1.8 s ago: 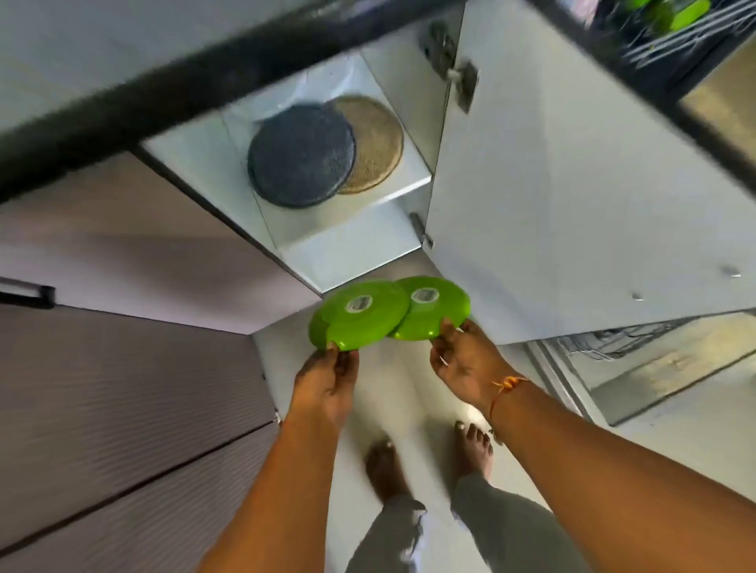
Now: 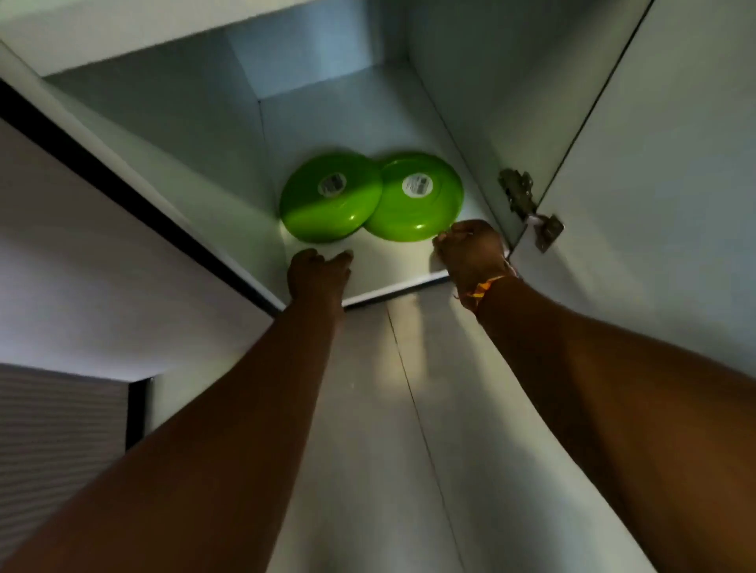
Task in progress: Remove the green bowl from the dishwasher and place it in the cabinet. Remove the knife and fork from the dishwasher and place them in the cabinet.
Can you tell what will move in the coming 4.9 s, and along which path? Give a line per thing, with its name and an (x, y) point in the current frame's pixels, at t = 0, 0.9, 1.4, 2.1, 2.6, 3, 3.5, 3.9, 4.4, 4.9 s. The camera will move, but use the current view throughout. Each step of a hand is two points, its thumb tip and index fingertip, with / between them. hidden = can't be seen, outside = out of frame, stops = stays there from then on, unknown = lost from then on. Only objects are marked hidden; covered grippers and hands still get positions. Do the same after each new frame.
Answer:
cabinet door with black handle: (673, 189) (673, 189) hidden outside outside outside outside stops

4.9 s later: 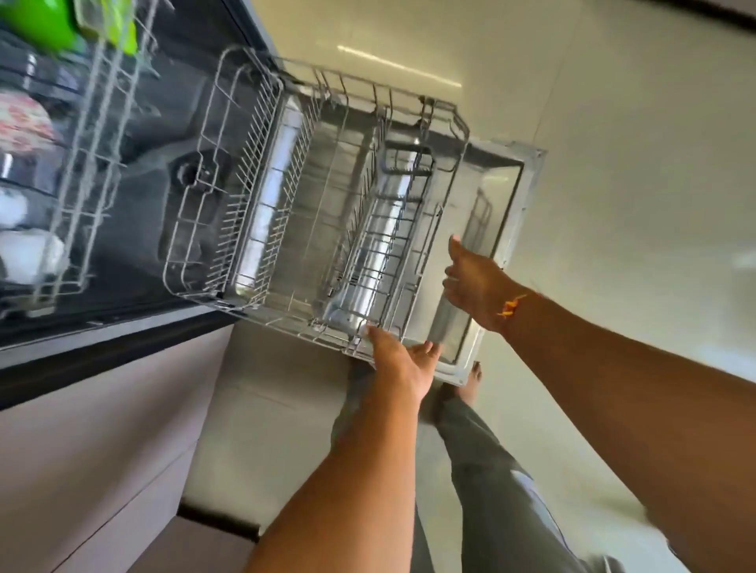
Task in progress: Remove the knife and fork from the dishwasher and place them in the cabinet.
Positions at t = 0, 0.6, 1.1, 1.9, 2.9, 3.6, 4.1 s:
empty wire dishwasher rack with tines: (319, 207) (274, 184) (207, 161) (172, 145) hidden hidden hidden
wire dishwasher rack with cups and bowls: (71, 154) (71, 154) (71, 154) (71, 154) (82, 133) (159, 163) (217, 182)
left hand: (370, 316)/(402, 337) (318, 305)/(345, 309) (241, 271)/(252, 264) (183, 234)/(202, 236) (191, 263)/(204, 236) (297, 283)/(318, 262) (357, 304)/(377, 289)
right hand: (449, 236)/(438, 258) (376, 188)/(381, 206) (273, 172)/(285, 183) (235, 177)/(253, 189) (187, 170)/(214, 187) (321, 213)/(334, 207) (377, 225)/(387, 222)

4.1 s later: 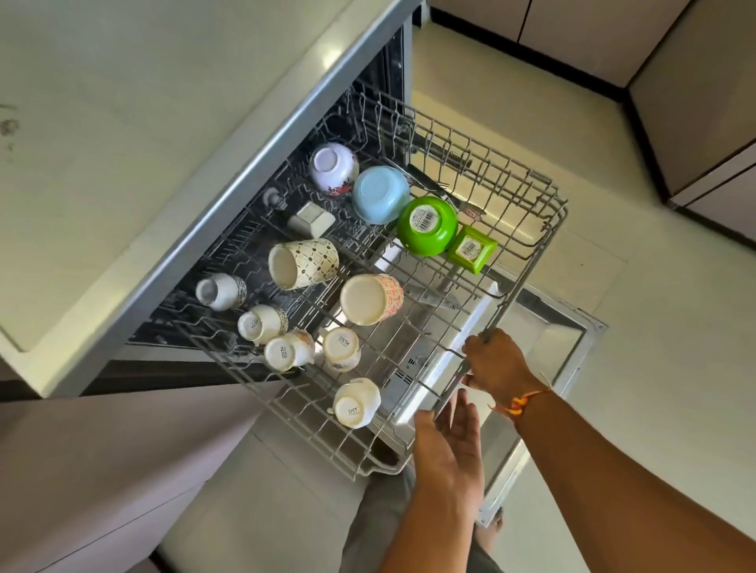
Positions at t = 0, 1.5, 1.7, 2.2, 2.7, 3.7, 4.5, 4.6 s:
left hand: (439, 405)/(457, 399) (435, 513)/(392, 467) outside unknown
right hand: (465, 347)/(470, 347) (497, 475)/(511, 396) outside/(405, 472) unknown

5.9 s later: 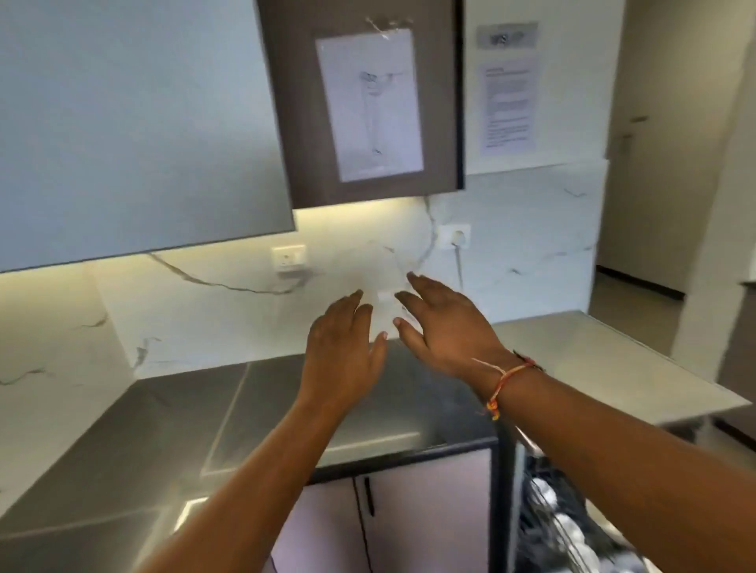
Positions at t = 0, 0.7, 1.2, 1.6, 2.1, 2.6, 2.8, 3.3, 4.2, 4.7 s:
steel fork: hidden hidden hidden hidden (715, 505) (726, 516) (725, 506) (693, 495) outside hidden
steel table knife: hidden hidden hidden outside outside outside outside outside (321, 504) hidden
left hand: (383, 334)/(368, 310) outside outside (720, 506)/(722, 504) (721, 525)/(724, 531) (708, 520)/(717, 523) (699, 506)/(708, 509) (682, 504)/(682, 511) outside unknown
right hand: (399, 320)/(401, 296) outside outside outside outside outside outside outside (375, 546)/(364, 549) outside

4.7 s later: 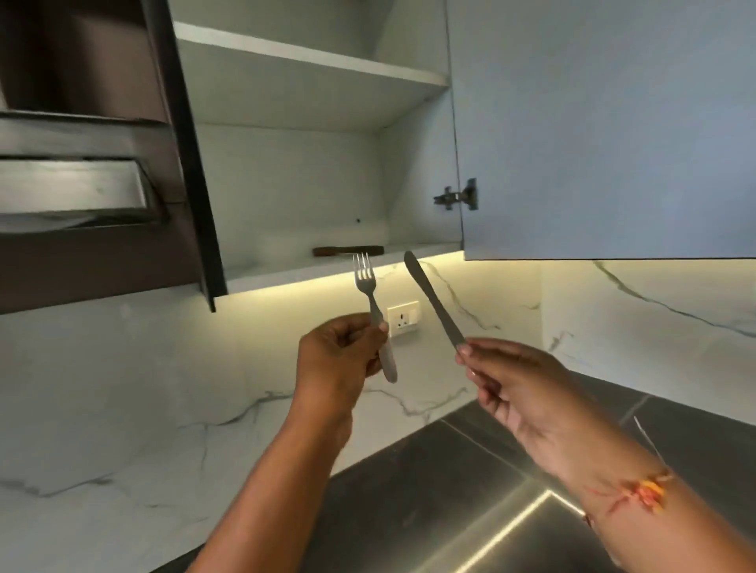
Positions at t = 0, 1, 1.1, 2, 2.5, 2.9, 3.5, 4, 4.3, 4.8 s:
steel fork: (374, 314) (296, 255) (294, 256) stops
steel table knife: (437, 305) (393, 242) (392, 243) (386, 248) stops
left hand: (382, 324)/(385, 321) (304, 259)/(287, 256) (299, 260)/(285, 258) (410, 258)/(405, 265) (730, 539)/(726, 553) unknown
right hand: (463, 362)/(458, 353) (400, 240)/(413, 240) (397, 240)/(414, 241) (436, 247)/(442, 255) outside unknown

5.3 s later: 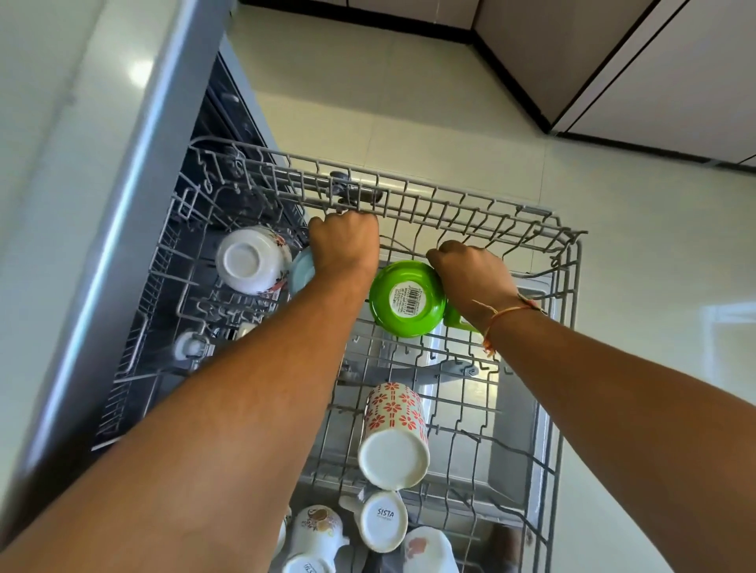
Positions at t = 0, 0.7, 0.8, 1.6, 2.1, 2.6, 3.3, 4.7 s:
steel fork: (370, 263) (359, 349) (382, 489) hidden hidden hidden hidden hidden
steel table knife: hidden (514, 374) (572, 495) hidden hidden hidden hidden hidden
left hand: (353, 232)/(358, 234) (377, 358)/(362, 340) (405, 486)/(394, 476) unknown
right hand: (445, 268)/(440, 261) (547, 420)/(531, 426) (606, 556)/(590, 560) unknown

